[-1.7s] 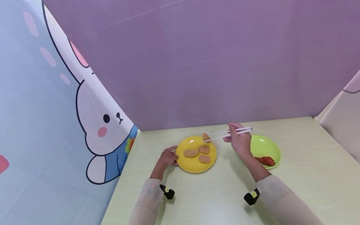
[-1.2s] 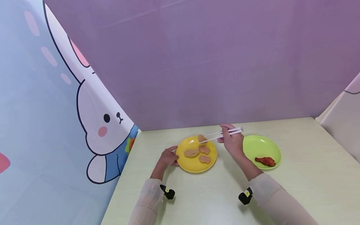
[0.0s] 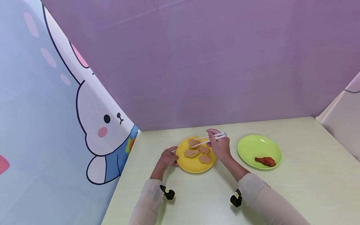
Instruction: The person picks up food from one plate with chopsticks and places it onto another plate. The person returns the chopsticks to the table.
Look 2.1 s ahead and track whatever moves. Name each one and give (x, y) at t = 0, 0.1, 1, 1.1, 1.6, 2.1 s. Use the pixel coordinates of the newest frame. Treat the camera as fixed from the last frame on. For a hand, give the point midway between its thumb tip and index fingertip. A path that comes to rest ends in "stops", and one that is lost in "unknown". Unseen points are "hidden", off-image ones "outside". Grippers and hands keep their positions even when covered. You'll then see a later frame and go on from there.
pair of white chopsticks: hidden (209, 139) (213, 139) (215, 138) (224, 136) (237, 139)

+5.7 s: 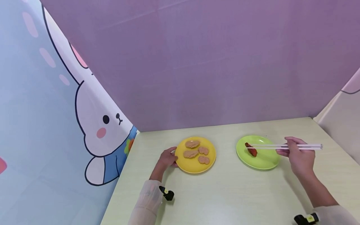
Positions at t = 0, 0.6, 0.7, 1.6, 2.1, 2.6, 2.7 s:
pair of white chopsticks: (285, 147) (277, 144) (275, 143) (249, 142) (235, 143) (223, 147) (221, 148)
red-brown chicken drumstick: (251, 150) (245, 146) (242, 146) (220, 147) (208, 150) (199, 156) (198, 158)
right hand: (286, 139) (279, 136) (276, 135) (251, 134) (236, 135) (223, 139) (222, 140)

